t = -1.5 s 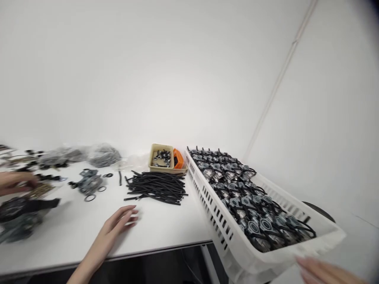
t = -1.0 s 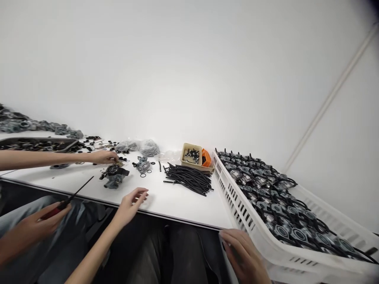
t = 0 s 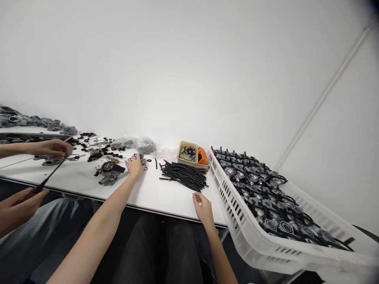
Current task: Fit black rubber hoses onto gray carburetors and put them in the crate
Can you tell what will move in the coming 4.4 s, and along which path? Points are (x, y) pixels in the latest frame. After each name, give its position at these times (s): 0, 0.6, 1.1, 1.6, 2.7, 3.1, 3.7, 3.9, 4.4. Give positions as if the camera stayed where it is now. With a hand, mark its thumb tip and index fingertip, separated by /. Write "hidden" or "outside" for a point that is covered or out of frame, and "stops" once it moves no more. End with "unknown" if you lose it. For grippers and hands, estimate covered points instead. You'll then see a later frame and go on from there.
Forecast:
gray carburetor: (141, 161) (140, 158) (179, 190) (179, 189) (180, 196) stops
left hand: (145, 165)/(139, 154) (147, 160)/(141, 150) (181, 200)/(181, 179) (181, 202)/(182, 176) (117, 170)/(104, 156) (117, 169)/(106, 155) (118, 170)/(106, 156) (118, 171)/(107, 157) (116, 173)/(106, 161)

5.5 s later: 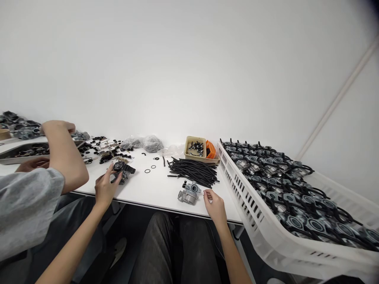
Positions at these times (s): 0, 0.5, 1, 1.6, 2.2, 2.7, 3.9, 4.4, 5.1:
black wristwatch: (120, 166) (120, 166) (120, 167) (120, 167) (119, 166) (120, 166) (139, 156) (137, 152) (137, 152)
left hand: (120, 173)/(111, 163) (120, 175)/(111, 164) (122, 174)/(106, 163) (123, 172)/(110, 160) (123, 169)/(111, 157) (123, 167)/(119, 157) (145, 152)/(143, 148) (123, 156)/(121, 156) (128, 176)/(115, 168)

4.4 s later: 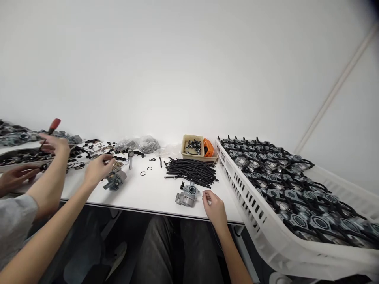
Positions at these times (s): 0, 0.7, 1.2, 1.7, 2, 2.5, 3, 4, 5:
gray carburetor: (115, 179) (116, 175) (131, 169) (136, 169) stops
left hand: (115, 159)/(114, 159) (122, 180)/(108, 172) (136, 172)/(124, 165) (139, 173)/(124, 164) (159, 184)/(153, 173) (193, 209)/(191, 182) (195, 210)/(193, 186) (196, 214)/(194, 189) (196, 210)/(192, 185)
right hand: (205, 194)/(202, 195) (205, 194)/(202, 195) (205, 193)/(203, 195) (205, 194)/(203, 194) (205, 194)/(203, 195) (205, 195)/(202, 196) (203, 197)/(199, 196) (195, 148)/(197, 145) (205, 167)/(204, 164)

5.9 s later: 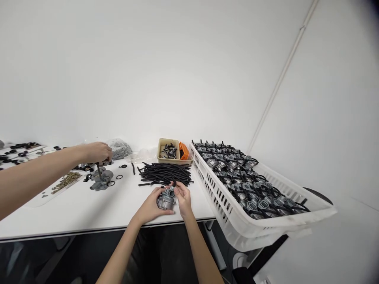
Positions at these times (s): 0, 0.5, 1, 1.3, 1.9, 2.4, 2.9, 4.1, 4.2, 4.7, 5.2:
left hand: (171, 210)/(170, 189) (168, 203)/(162, 184) (169, 202)/(166, 185) (167, 202)/(166, 187) (165, 198)/(163, 186) (166, 200)/(161, 188) (167, 203)/(162, 179) (169, 204)/(162, 186) (170, 206)/(163, 186) (170, 202)/(164, 184) (169, 203)/(164, 181)
right hand: (174, 187)/(172, 182) (179, 186)/(177, 182) (180, 184)/(179, 182) (177, 185)/(176, 183) (175, 185)/(174, 183) (180, 183)/(179, 182) (180, 184)/(180, 181) (170, 193)/(171, 187) (170, 193)/(170, 187) (175, 188)/(174, 184) (174, 187)/(172, 185)

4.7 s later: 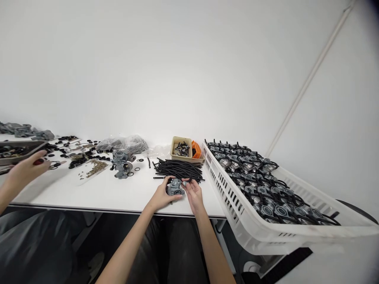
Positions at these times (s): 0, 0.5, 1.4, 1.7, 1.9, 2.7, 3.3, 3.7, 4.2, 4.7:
right hand: (187, 183)/(186, 180) (186, 183)/(184, 181) (185, 183)/(183, 180) (185, 183)/(183, 180) (185, 183)/(183, 180) (184, 183)/(182, 179) (187, 182)/(183, 178) (186, 182)/(183, 179) (186, 181)/(183, 180) (195, 180)/(193, 180)

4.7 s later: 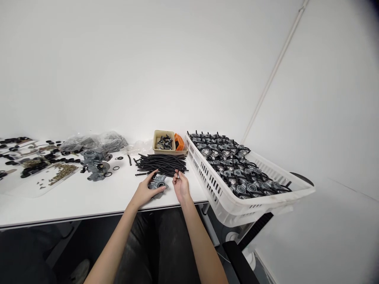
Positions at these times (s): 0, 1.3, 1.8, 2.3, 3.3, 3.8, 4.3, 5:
small black and silver fitting: (176, 173) hidden hidden (188, 232) (174, 171) (172, 176) stops
left hand: (164, 186)/(158, 170) (166, 185)/(166, 177) (168, 245)/(167, 255) unknown
right hand: (178, 171)/(177, 172) (169, 176)/(166, 181) (170, 242)/(160, 239) (181, 219)/(175, 226) (174, 167)/(174, 166) (174, 169)/(174, 170) (172, 171)/(174, 170) (169, 173)/(172, 169)

